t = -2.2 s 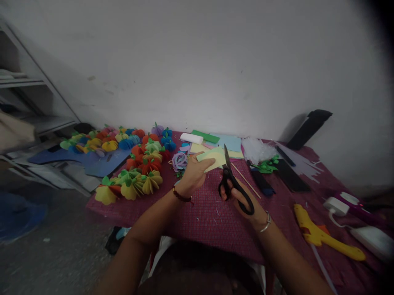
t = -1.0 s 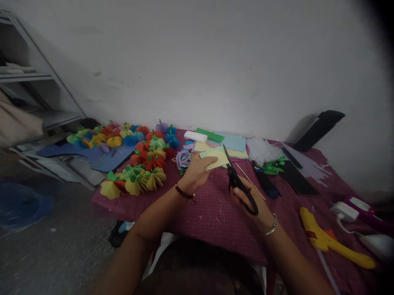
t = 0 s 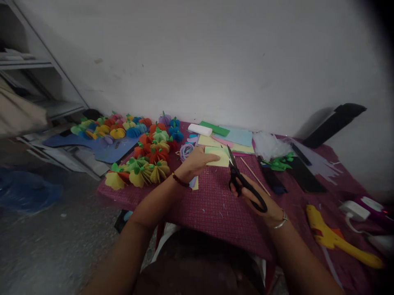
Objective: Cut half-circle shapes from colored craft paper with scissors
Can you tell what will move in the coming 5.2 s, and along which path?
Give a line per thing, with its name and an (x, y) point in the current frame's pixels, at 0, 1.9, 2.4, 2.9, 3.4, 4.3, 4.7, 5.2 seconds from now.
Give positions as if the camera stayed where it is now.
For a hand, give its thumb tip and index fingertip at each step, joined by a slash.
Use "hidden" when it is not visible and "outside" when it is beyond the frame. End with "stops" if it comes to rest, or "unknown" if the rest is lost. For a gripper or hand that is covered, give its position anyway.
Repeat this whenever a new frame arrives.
black-handled scissors: (239, 179) (239, 179) (243, 179) (240, 182) (241, 184) (241, 187) (244, 189) (244, 191)
folded pale yellow paper: (218, 157) hidden (212, 160) (219, 165) (218, 167) (217, 170) (216, 173) (213, 174)
right hand: (241, 188)/(230, 177) (241, 191)/(236, 186) (244, 191)/(233, 177) (236, 196)/(230, 176) (239, 197)/(232, 180) (239, 198)/(232, 181) (239, 199)/(233, 184) (237, 200)/(231, 186)

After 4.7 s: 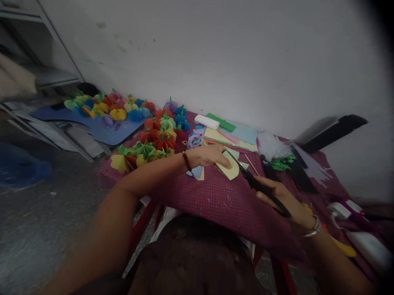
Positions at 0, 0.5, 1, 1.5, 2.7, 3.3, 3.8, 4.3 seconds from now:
black-handled scissors: (256, 184) (256, 185) (240, 190) (244, 185) (251, 190) (245, 190) (244, 188) hidden
folded pale yellow paper: (228, 166) (225, 167) (217, 165) (228, 177) (223, 165) (229, 169) stops
left hand: (230, 169)/(234, 164) (227, 170)/(227, 164) (218, 167)/(217, 167) (230, 184)/(224, 179) (230, 169)/(227, 164) (238, 173)/(235, 168) stops
right hand: (252, 192)/(242, 178) (250, 192)/(240, 180) (245, 197)/(240, 186) (229, 181)/(232, 186) (250, 201)/(244, 179) (251, 205)/(235, 187) (248, 204)/(234, 190) unknown

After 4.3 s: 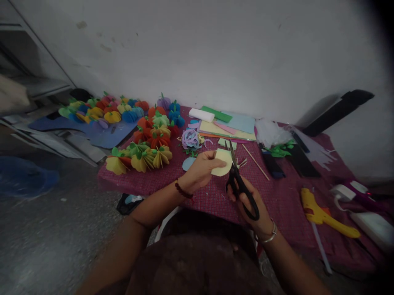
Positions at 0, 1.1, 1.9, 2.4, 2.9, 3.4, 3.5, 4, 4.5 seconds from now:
black-handled scissors: hidden (239, 181) (241, 186) (244, 188) (244, 189) (244, 192) (237, 200) (231, 197) (231, 197)
folded pale yellow paper: (222, 162) (218, 162) (217, 169) (216, 172) (215, 173) (208, 143) (210, 141) (200, 143) (207, 194)
bunch of pale yellow paper trimmings: (242, 163) (242, 163) (242, 163) (242, 163) (242, 163) (242, 163) (242, 163) (242, 163) (204, 154)
left hand: (230, 165)/(227, 160) (225, 166)/(224, 162) (222, 174)/(223, 171) (221, 177)/(223, 175) (220, 180)/(224, 177) (214, 147)/(213, 143) (215, 142)/(214, 138) (208, 143)/(207, 140) (204, 205)/(208, 197)

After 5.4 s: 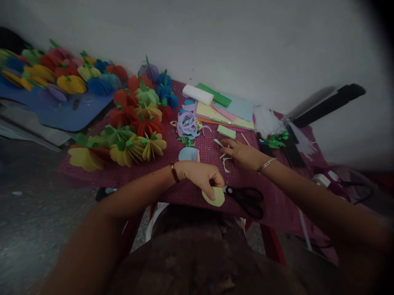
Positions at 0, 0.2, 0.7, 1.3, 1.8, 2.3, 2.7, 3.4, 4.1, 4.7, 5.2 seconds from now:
folded pale yellow paper: (214, 195) (213, 194) (214, 194) (212, 191) (204, 134) (204, 131) (205, 133) (214, 170) (205, 128) (241, 126) (212, 148)
bunch of pale yellow paper trimmings: (223, 151) (226, 153) (202, 111) (191, 123) (187, 121) stops
small pale yellow paper scrap: (226, 166) (226, 166) (226, 166) (226, 166) (226, 166) (224, 167) (225, 167) (211, 128) hidden hidden hidden
left hand: (216, 209)/(209, 195) (215, 208)/(210, 195) (214, 208)/(211, 195) (212, 207)/(207, 190) (212, 133)/(210, 131) (211, 132)/(209, 129) (212, 134)/(211, 131) (216, 184)/(215, 172) (211, 129)/(208, 127) (206, 127)/(204, 127) (210, 130)/(206, 133)
right hand: (232, 156)/(220, 153) (233, 154)/(228, 156) (208, 123)/(204, 124) (198, 123)/(185, 116) (228, 159)/(224, 159) (228, 164)/(224, 166) (227, 166)/(226, 169) (208, 134)/(212, 133) (205, 134)/(208, 134) (242, 130)/(249, 130) (212, 149)/(218, 151)

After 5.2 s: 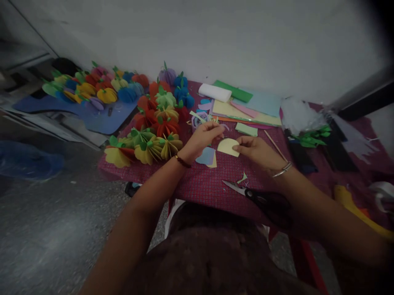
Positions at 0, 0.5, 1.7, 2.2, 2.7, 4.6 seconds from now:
folded pale yellow paper: (229, 147) (228, 150) (252, 156) (250, 157) (253, 156) (233, 156)
left hand: (226, 128)/(222, 132) (225, 151)/(232, 142) (202, 155)/(209, 149) (206, 159)/(213, 148) (205, 160)/(215, 148) (202, 159)/(208, 151)
right hand: (229, 148)/(236, 150) (226, 151)/(233, 152) (255, 158)/(253, 155) (253, 157)/(252, 154) (256, 155)/(256, 153) (233, 154)/(236, 151)

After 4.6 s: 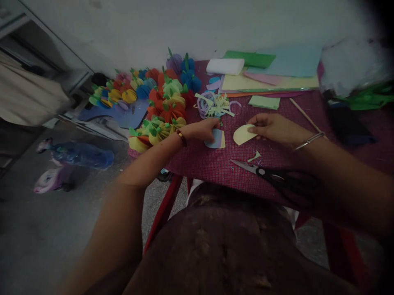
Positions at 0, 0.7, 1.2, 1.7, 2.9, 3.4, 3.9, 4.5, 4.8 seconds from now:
folded pale yellow paper: (244, 134) (244, 137) (244, 137) (249, 135) (216, 141) (217, 143) (214, 145) stops
stack of blue and yellow paper cutouts: (216, 139) (216, 139) (220, 136) (216, 142) (215, 147) (216, 148) (215, 150) stops
left hand: (210, 141)/(217, 132) (210, 140)/(218, 135) (214, 137)/(227, 125) (211, 156)/(218, 155) (215, 142)/(217, 126) (212, 141)/(216, 135) (211, 145)/(213, 140) (212, 151)/(214, 145) (212, 154)/(214, 135)
right hand: (244, 132)/(247, 129) (244, 135)/(248, 132) (244, 134)/(248, 132) (252, 132)/(251, 130) (228, 131)/(221, 132) (228, 131)/(227, 135) (222, 144)/(222, 139) (222, 150)/(220, 141) (222, 149)/(221, 141)

